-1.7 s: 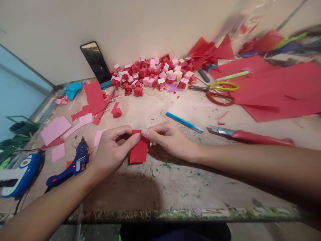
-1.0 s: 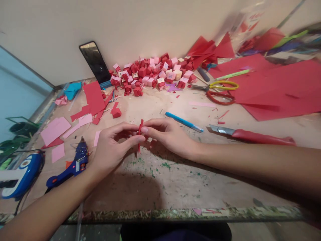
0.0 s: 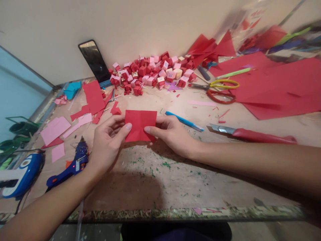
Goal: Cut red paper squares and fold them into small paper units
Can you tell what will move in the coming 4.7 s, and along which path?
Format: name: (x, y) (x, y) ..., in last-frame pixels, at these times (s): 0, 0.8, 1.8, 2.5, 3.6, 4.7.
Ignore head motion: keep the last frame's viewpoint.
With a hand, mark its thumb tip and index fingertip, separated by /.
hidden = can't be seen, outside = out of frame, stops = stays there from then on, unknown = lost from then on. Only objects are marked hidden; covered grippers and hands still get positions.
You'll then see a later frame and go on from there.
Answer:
small red paper square: (140, 126) (141, 129) (137, 135) (139, 136) (141, 137) (132, 136)
left hand: (133, 123)/(131, 121) (136, 125)/(132, 121) (137, 127)/(133, 116) (135, 124)/(137, 129) (135, 126)/(136, 132) (123, 120)/(124, 125)
right hand: (141, 131)/(139, 130) (142, 132)/(138, 129) (138, 134)/(141, 128) (140, 131)/(140, 134) (139, 135)/(140, 138) (135, 141)/(143, 150)

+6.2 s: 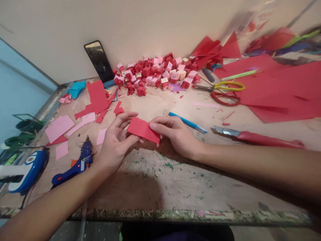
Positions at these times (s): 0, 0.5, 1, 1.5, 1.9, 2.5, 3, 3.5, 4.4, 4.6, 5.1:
small red paper square: (144, 131) (148, 133) (137, 126) (140, 128) (130, 121) (129, 121) (131, 123) (134, 129) (136, 130) (136, 131) (136, 129)
left hand: (144, 134)/(137, 114) (141, 128)/(137, 123) (131, 117)/(125, 119) (138, 123)/(138, 120) (131, 115)/(132, 115) (130, 115)/(132, 116) (137, 121)/(133, 118) (140, 125)/(134, 120) (144, 130)/(140, 124) (144, 130)/(140, 126) (138, 128)/(136, 122)
right hand: (146, 128)/(148, 133) (146, 124)/(148, 133) (144, 125)/(150, 136) (143, 128)/(155, 141) (145, 132)/(141, 131) (141, 135)/(137, 128) (141, 134)/(135, 128) (140, 135)/(138, 135) (139, 135)/(145, 139) (138, 139)/(143, 139) (139, 135)/(143, 139)

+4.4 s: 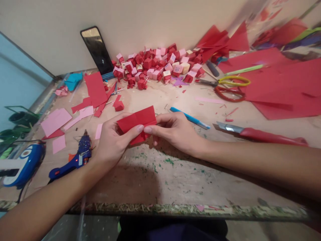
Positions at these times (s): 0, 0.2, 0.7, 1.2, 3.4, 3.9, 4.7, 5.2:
left hand: (145, 125)/(141, 119) (146, 125)/(141, 120) (139, 122)/(138, 116) (146, 124)/(140, 120) (144, 126)/(138, 113) (142, 128)/(136, 118) (142, 123)/(137, 115) (146, 126)/(144, 127)

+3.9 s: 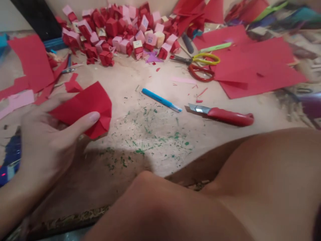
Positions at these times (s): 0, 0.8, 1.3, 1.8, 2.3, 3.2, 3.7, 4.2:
left hand: (99, 113)/(89, 99) (96, 105)/(89, 95) (101, 109)/(101, 111) (102, 108)/(104, 113) (103, 109)/(104, 112) (99, 107)/(100, 114) (104, 111)/(103, 114) (100, 110)/(99, 115)

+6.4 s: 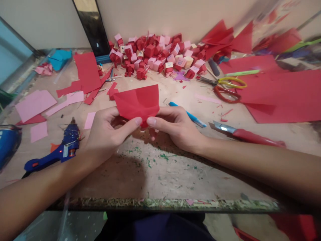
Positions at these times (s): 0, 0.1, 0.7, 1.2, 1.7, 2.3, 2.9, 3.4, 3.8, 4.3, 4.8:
small red paper square: (138, 105) (140, 107) (139, 109) (138, 110) (138, 111) (137, 113) (135, 110) (136, 110) (138, 112) (136, 114) (139, 107)
left hand: (145, 117)/(145, 117) (148, 120)/(148, 118) (146, 118)/(148, 119) (147, 121)/(146, 118) (145, 119)/(147, 118) (146, 118)/(146, 125) (141, 114)/(141, 122) (145, 116)/(143, 123) (148, 118)/(147, 127) (146, 120)/(143, 125) (142, 111)/(142, 111)
right hand: (143, 121)/(142, 124) (143, 121)/(143, 124) (140, 122)/(146, 125) (140, 127)/(144, 127) (140, 123)/(147, 129) (143, 118)/(154, 134) (137, 128)/(146, 139) (137, 127)/(147, 139) (144, 120)/(147, 136) (147, 115)/(157, 132) (140, 125)/(150, 137)

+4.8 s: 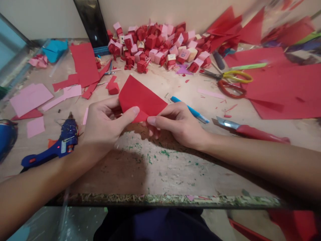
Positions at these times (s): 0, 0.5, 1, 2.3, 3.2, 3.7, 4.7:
small red paper square: (140, 101) (136, 93) (137, 95) (140, 103) (137, 100) (142, 108) (142, 110)
left hand: (143, 105)/(143, 105) (142, 97)/(137, 100) (144, 100)/(140, 99) (146, 109)/(150, 108) (142, 106)/(143, 109) (146, 115)/(149, 117) (168, 177)/(152, 155)
right hand: (142, 120)/(151, 133) (162, 99)/(152, 120) (157, 100)/(156, 120) (146, 115)/(149, 123) (139, 116)/(145, 128) (148, 108)/(153, 123) (146, 109)/(152, 119)

